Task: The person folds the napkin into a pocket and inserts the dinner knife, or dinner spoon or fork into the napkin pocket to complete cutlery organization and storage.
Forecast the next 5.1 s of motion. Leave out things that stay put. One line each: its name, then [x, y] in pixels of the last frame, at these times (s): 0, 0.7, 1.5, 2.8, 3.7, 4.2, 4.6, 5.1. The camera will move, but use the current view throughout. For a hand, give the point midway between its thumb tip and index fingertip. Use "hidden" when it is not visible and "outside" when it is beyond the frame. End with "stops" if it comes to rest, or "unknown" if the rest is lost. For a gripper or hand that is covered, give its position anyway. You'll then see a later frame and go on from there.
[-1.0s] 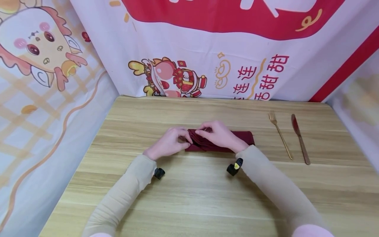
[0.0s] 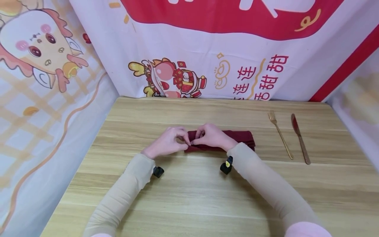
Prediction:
dark red cloth napkin: [217, 147] [217, 147] [221, 141] [223, 142] [220, 142] stops
left hand: [186, 146] [189, 143] [203, 145] [209, 148] [191, 143] [189, 149] [190, 147] [189, 144]
right hand: [191, 142] [196, 140] [237, 146] [245, 151] [245, 146] [244, 152] [244, 151] [244, 149]

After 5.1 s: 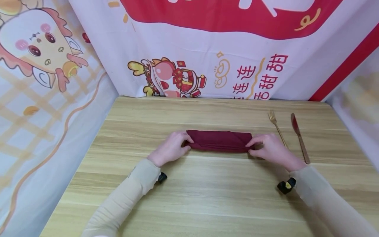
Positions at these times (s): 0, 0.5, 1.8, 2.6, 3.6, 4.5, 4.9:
left hand: [189, 145] [190, 137] [185, 130] [180, 146] [186, 140] [203, 154] [205, 162]
right hand: [244, 149] [246, 139] [238, 135] [242, 138] [239, 136] [224, 148] [222, 141]

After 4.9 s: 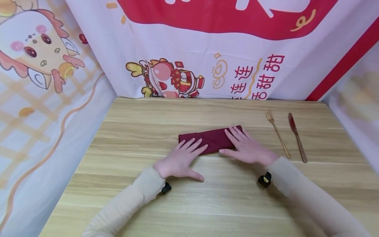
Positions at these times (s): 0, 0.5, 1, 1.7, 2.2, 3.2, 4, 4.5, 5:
left hand: [203, 162] [212, 179] [206, 166] [203, 167] [215, 175] unknown
right hand: [220, 140] [213, 133] [219, 129] [227, 132] [218, 125] [232, 117] [273, 119] [282, 122] [273, 124]

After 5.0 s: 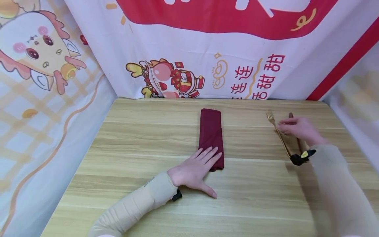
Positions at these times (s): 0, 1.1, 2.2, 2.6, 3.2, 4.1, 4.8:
gold fork: [279, 134] [269, 128] [217, 125] [197, 116] [191, 109] [200, 110] [201, 118]
right hand: [274, 124] [263, 121] [217, 119] [216, 125] [200, 161] [199, 168] [199, 167]

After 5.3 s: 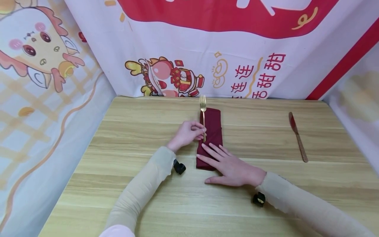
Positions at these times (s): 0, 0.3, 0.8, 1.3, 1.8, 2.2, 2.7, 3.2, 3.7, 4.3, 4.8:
gold fork: [204, 122] [205, 126] [205, 126] [205, 127] [205, 129] [204, 132] [204, 133] [206, 134] stops
left hand: [203, 130] [203, 133] [204, 127] [202, 122] [202, 125] [201, 129] [202, 134] [203, 136] [200, 129] [203, 127] [211, 147]

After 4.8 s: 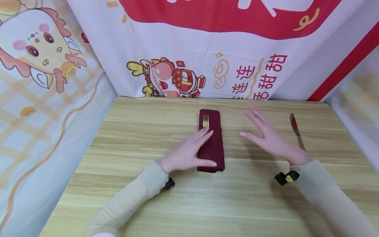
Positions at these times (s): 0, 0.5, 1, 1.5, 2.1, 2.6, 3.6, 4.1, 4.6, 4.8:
gold dinner knife: [299, 138] [299, 138] [299, 138] [299, 138] [299, 139] [298, 138] [299, 137] [301, 127] [289, 119] [284, 117]
left hand: [211, 147] [214, 169] [214, 171] unknown
right hand: [239, 123] [269, 113] [294, 112] [300, 124] [296, 137] [295, 140] [295, 137] [295, 129] [285, 124] [279, 124]

